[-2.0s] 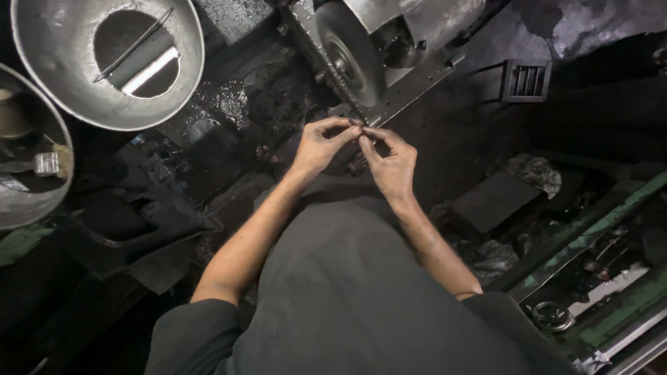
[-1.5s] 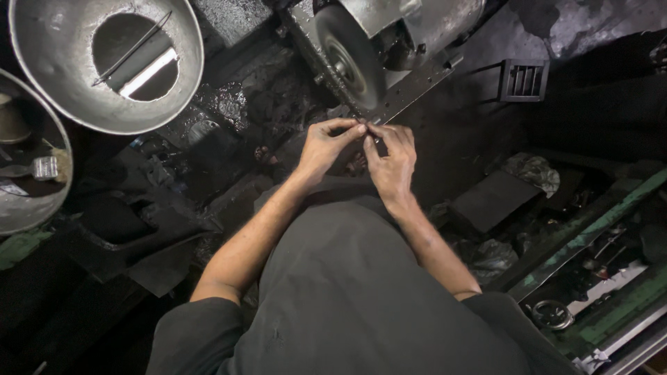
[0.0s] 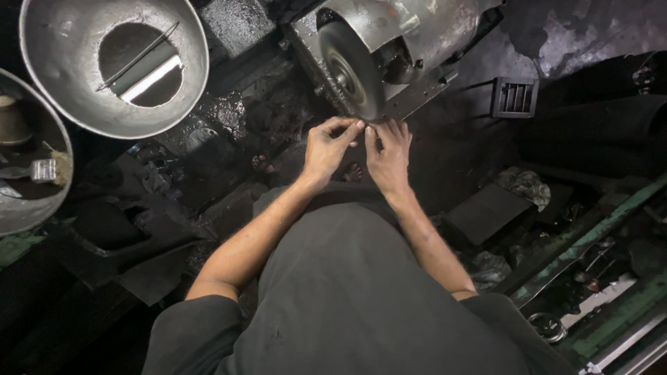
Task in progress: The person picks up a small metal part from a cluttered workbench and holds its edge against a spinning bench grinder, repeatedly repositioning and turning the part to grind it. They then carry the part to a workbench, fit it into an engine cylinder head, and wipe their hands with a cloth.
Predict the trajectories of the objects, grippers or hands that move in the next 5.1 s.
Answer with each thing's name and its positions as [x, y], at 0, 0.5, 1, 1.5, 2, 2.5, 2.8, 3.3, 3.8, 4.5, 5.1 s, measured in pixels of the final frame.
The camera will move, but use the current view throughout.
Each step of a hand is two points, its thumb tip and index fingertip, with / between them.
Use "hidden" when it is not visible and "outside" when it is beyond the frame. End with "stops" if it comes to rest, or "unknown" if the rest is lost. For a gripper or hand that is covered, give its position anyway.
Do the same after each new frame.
small metal engine valve: [366, 124] [366, 124] [364, 122] [367, 123] [363, 124] [365, 122] [370, 150] [357, 170] [355, 176] [329, 175] [321, 186]
left hand: [360, 124]/[362, 121] [360, 125]/[362, 123] [358, 124]/[359, 121] [360, 125]/[361, 123] [357, 126]/[358, 124] [358, 124]/[360, 123] [356, 154]/[361, 149] [341, 168]/[343, 158] [336, 174]/[337, 162] [311, 172]/[311, 160] [307, 183]/[308, 169]
right hand: [368, 131]/[368, 124] [371, 125]/[365, 131] [368, 127]/[368, 125] [370, 124]/[366, 130] [369, 131]/[368, 127] [370, 124]/[363, 134] [380, 154]/[379, 165] [363, 179]/[371, 175] [362, 185]/[367, 178] [336, 183]/[341, 175] [331, 195]/[336, 192]

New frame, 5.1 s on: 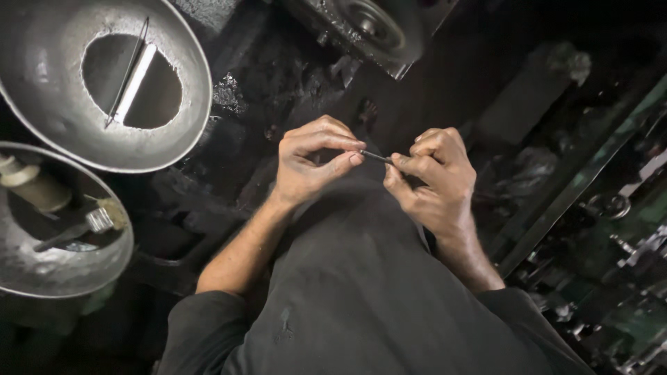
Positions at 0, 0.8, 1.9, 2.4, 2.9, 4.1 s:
small metal engine valve: [378, 157] [537, 152] outside outside hidden outside
left hand: [361, 158]/[359, 144] [510, 140]/[509, 132] outside unknown
right hand: [388, 161]/[397, 159] [536, 156]/[561, 155] outside outside outside outside

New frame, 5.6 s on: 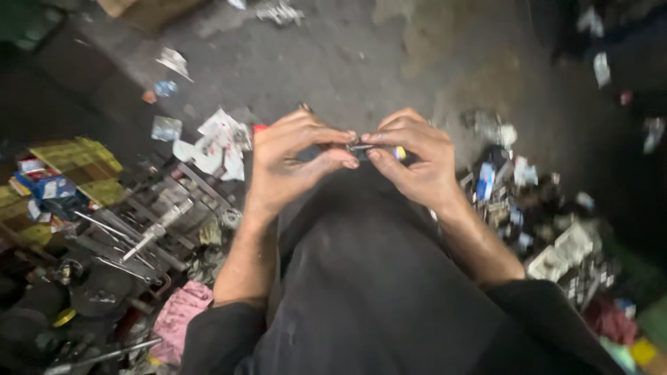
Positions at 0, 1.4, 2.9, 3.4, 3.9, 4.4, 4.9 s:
small metal engine valve: [363, 147] outside outside outside outside outside outside
left hand: [355, 161]/[348, 135] outside outside outside outside outside outside
right hand: [367, 152]/[370, 141] outside outside outside outside outside outside

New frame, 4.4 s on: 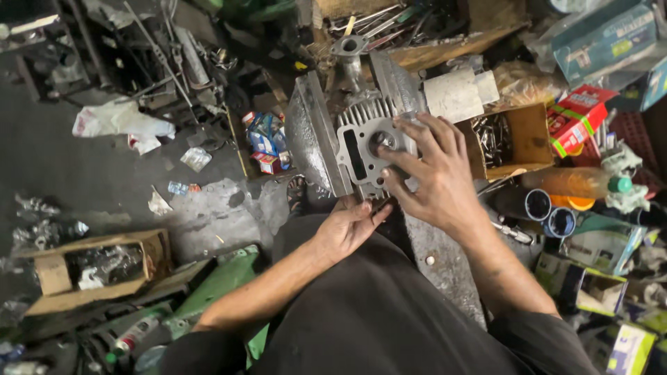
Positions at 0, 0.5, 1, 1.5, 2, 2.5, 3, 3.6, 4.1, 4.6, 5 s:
left hand: [366, 205]/[370, 192] [343, 189]/[359, 175] [356, 193]/[356, 184] [359, 193]/[360, 187] [359, 199]/[356, 193] [360, 196]/[356, 185] [351, 203]/[377, 214] [405, 268]/[415, 244] [439, 269]/[457, 239] [449, 277]/[472, 254] [445, 269]/[459, 249]
right hand: [389, 173]/[384, 148] [403, 159]/[398, 133] [391, 167]/[388, 147] [389, 161]/[385, 144] [389, 157]/[386, 141] [424, 99]/[424, 78] [456, 213]/[455, 203] [487, 222]/[496, 219] [499, 282]/[509, 280] [497, 281]/[504, 278] [504, 236]/[510, 238]

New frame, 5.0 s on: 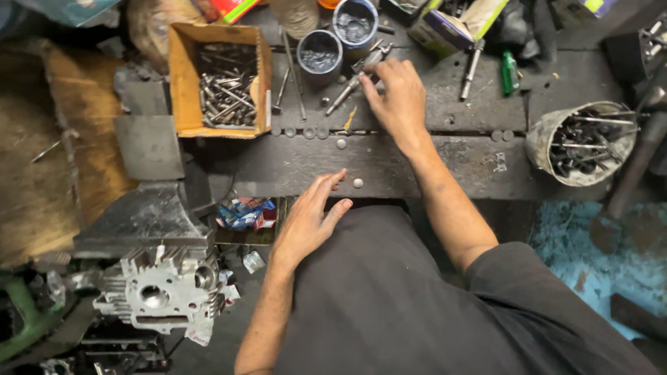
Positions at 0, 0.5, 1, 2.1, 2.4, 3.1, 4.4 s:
gray rag: [526, 29] [526, 29] [526, 29] [526, 29] [526, 29] [517, 20] outside
left hand: [351, 204]/[342, 170] [339, 214]/[329, 183] [322, 219]/[312, 193] [328, 234]/[333, 208] [363, 214]/[365, 190] [514, 51]/[502, 25] outside
right hand: [365, 81]/[370, 75] [354, 85]/[361, 78] [300, 146]/[300, 127] [354, 174]/[369, 149] [386, 164]/[397, 135] [606, 182]/[603, 171] outside/[619, 114]

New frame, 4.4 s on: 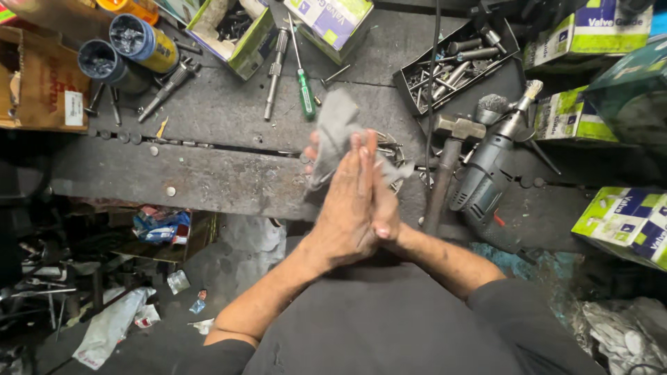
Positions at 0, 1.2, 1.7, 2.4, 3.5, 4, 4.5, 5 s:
gray rag: [339, 135] [252, 122] stops
pale green cloth: outside outside outside [462, 151] [364, 136] [439, 145] [434, 139] [517, 165]
left hand: [396, 220]/[375, 153] [183, 1]/outside outside [384, 182]/[387, 121] [343, 123]/[344, 99] [424, 173]/[428, 104] [434, 179]/[454, 101] [321, 91]/[331, 77]
right hand: [388, 194]/[358, 138] [403, 159]/[395, 135] [411, 167]/[399, 152] [494, 175]/[462, 107] [386, 186]/[335, 112] [429, 175]/[426, 91] [454, 138]/[413, 120] [551, 139]/[502, 131]

